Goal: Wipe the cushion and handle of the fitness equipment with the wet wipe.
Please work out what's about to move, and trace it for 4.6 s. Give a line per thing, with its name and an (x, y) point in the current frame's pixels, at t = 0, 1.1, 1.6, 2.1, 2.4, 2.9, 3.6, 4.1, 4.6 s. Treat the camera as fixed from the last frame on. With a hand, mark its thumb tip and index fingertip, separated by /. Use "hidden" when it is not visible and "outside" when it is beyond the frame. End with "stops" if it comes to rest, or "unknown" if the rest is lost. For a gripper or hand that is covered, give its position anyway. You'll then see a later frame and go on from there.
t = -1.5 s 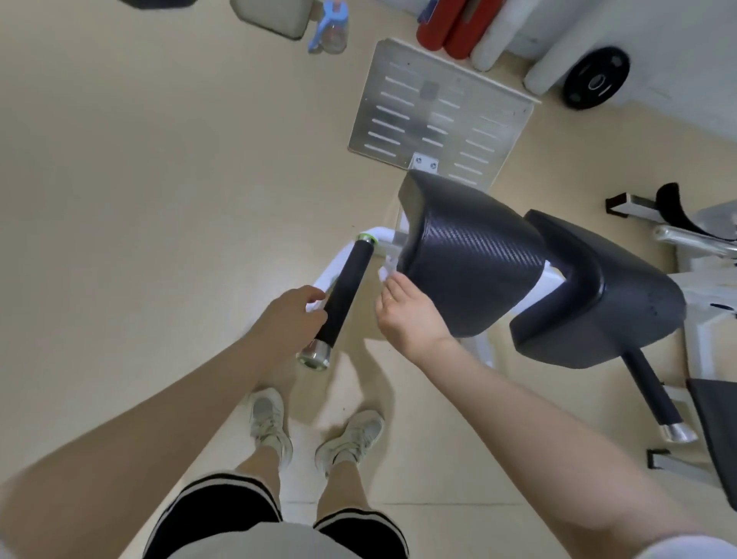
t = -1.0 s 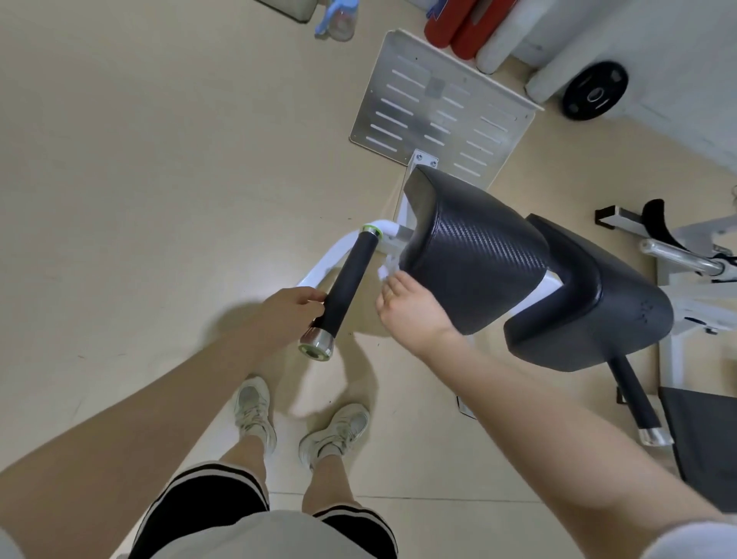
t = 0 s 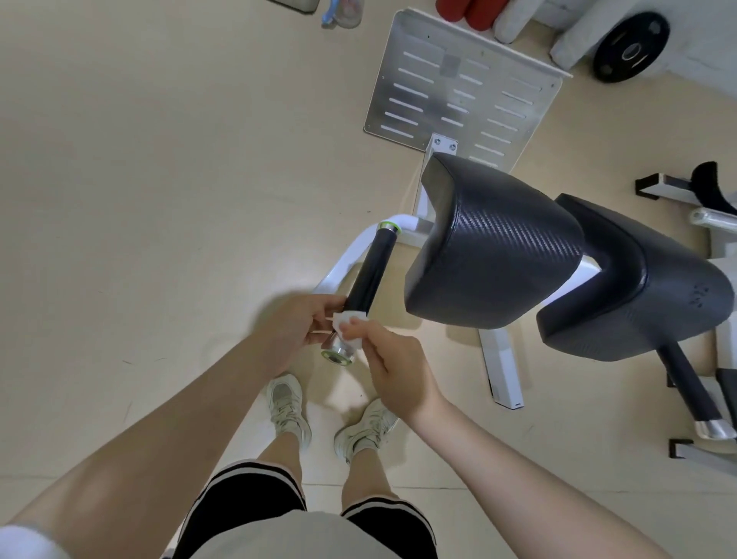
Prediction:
white wet wipe: (349, 324) (355, 238) (359, 296) (384, 285) (369, 357) (643, 382) outside (721, 221) (593, 180)
left hand: (321, 324)/(352, 307) (302, 291)/(325, 281) (335, 301)/(359, 291) (339, 284)/(363, 294) (375, 285)/(379, 305) (638, 365)/(647, 378) outside (733, 190)/(732, 203) (599, 205)/(585, 211)
right hand: (367, 335)/(346, 332) (377, 248)/(360, 236) (381, 297)/(363, 293) (399, 295)/(382, 297) (391, 354)/(374, 355) (663, 373)/(640, 371) outside outside/(732, 202) (607, 170)/(589, 168)

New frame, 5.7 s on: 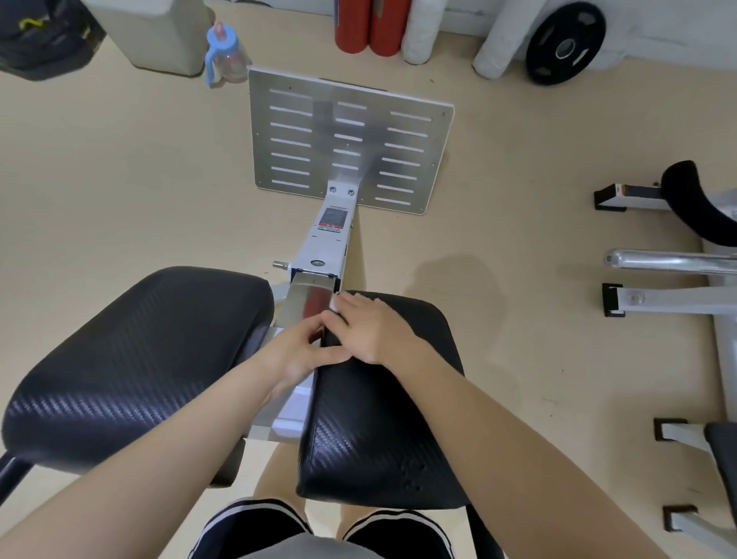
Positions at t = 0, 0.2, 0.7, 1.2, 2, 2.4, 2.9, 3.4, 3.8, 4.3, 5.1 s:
white wet wipe: (335, 302) (405, 302) (434, 348) (416, 301) (401, 298) (387, 360) (362, 317) (337, 304) (314, 367) (353, 337) (376, 342)
left hand: (354, 352)/(347, 317) (350, 352)/(347, 316) (351, 349)/(356, 318) (347, 349)/(352, 316) (346, 349)/(353, 317) (351, 347)/(357, 322) (352, 394)/(351, 346) (346, 398)/(347, 357) (294, 345)/(316, 362) (291, 338)/(329, 365) (329, 372)/(341, 389)
right hand: (327, 311)/(339, 317) (404, 304)/(407, 317) (427, 383)/(412, 350) (418, 312)/(412, 312) (402, 319)/(390, 301) (402, 402)/(371, 358) (364, 342)/(356, 321) (339, 322)/(335, 321) (304, 420)/(301, 376) (340, 364)/(342, 341) (365, 365)/(372, 358)

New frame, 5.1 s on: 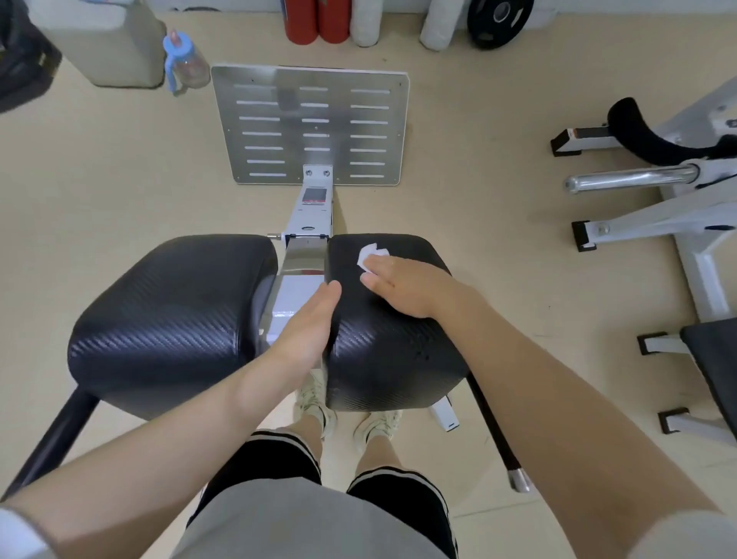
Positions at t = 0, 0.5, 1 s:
white wet wipe: (372, 256) (396, 280) (439, 308)
left hand: (337, 282)/(349, 291) (393, 332)/(355, 303) (391, 329)/(349, 296)
right hand: (366, 274)/(371, 274) (408, 303)/(388, 286) (459, 347)/(432, 306)

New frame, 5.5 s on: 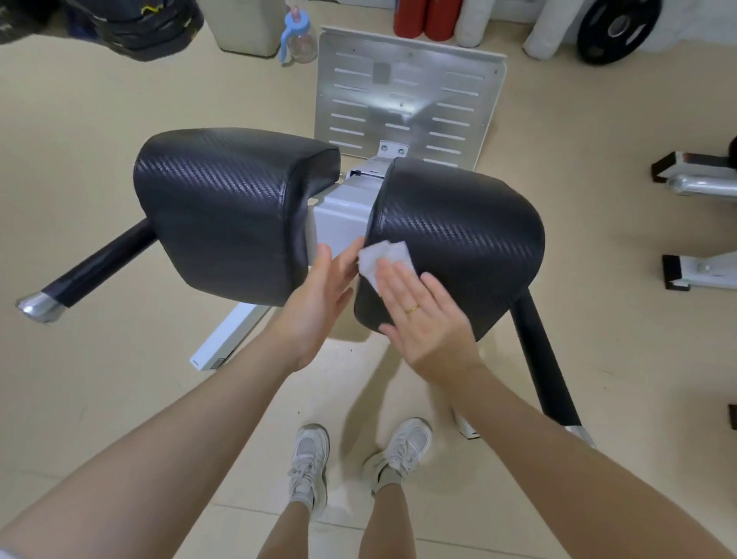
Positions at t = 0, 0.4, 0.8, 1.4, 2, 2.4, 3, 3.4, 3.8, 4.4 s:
white wet wipe: (385, 262) (387, 286) (394, 283) (422, 304) (434, 300) (466, 243) (499, 256) (376, 263) (498, 306) (449, 333)
left hand: (295, 260)/(310, 266) (328, 274)/(364, 268) (331, 283)/(362, 269) (351, 280)/(369, 265) (368, 265)/(368, 245) (378, 275)/(362, 246) (367, 266)/(378, 243) (326, 261)/(377, 262) (340, 282)/(365, 265) (336, 302)/(362, 282)
right hand: (386, 309)/(386, 264) (369, 329)/(379, 290) (367, 313)/(387, 280) (398, 331)/(414, 300) (409, 326)/(432, 291) (423, 267)/(465, 224) (443, 272)/(499, 241) (343, 297)/(360, 259) (450, 310)/(510, 301) (418, 342)/(451, 325)

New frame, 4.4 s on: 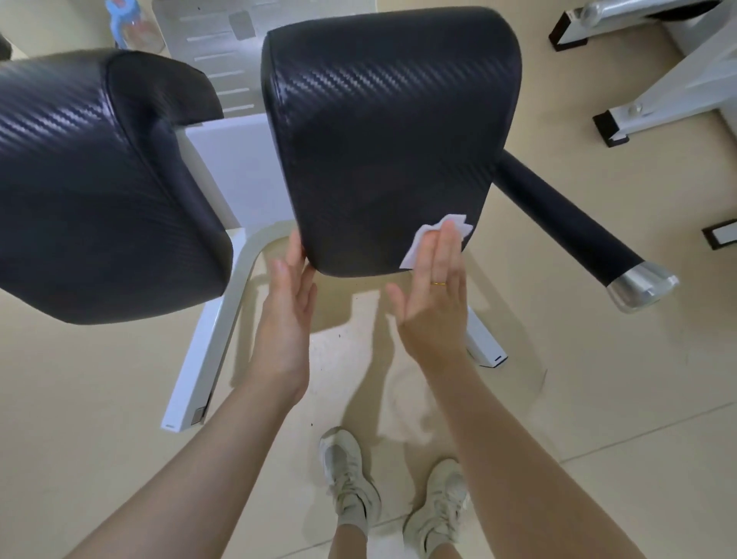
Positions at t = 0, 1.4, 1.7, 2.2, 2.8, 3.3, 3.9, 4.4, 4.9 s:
white wet wipe: (436, 239) (256, 83) (262, 75) (265, 75) (259, 62) (259, 64) (289, 65) (333, 57) (374, 59)
left hand: (275, 251)/(303, 218) (291, 125)/(261, 102) (292, 100)/(253, 66) (290, 68)/(254, 56) (284, 54)/(271, 81) (292, 33)/(292, 82) (307, 23)/(291, 1) (326, 30)/(313, 46) (324, 32)/(316, 43)
right hand: (404, 269)/(435, 226) (244, 59)/(272, 96) (246, 48)/(272, 88) (258, 44)/(266, 88) (232, 26)/(272, 91) (243, 37)/(274, 82) (287, 52)/(294, 81) (339, 42)/(321, 50) (383, 46)/(364, 67)

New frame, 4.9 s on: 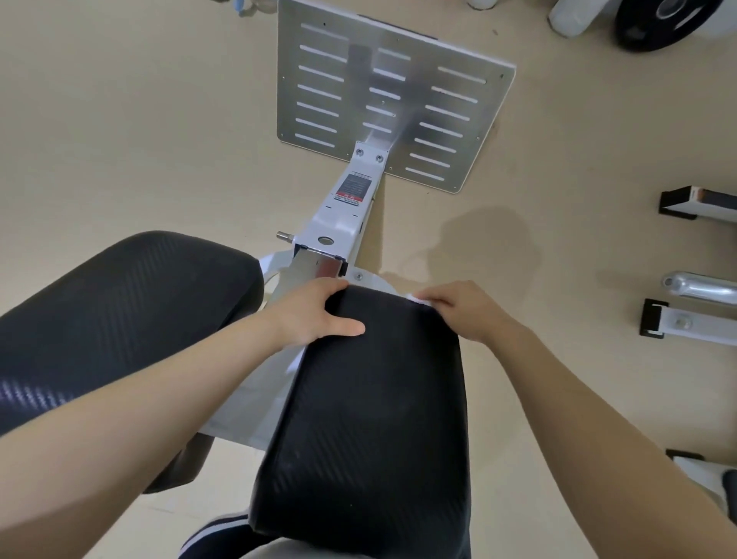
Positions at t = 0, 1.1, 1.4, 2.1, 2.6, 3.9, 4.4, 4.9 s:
white wet wipe: (420, 300) (474, 500) (471, 468) (470, 534) outside (361, 518) outside (255, 476)
left hand: (367, 324)/(366, 297) (333, 384)/(330, 358) (315, 490)/(315, 415) (303, 497)/(289, 422) (294, 514)/(277, 451) (228, 548)/(273, 486) outside/(182, 547) (114, 555)/(138, 552)
right hand: (432, 298)/(410, 296) (456, 503)/(446, 483) (469, 467)/(437, 467) (460, 539)/(449, 508) outside (357, 521)/(355, 509) outside/(235, 550) (263, 543)/(264, 535)

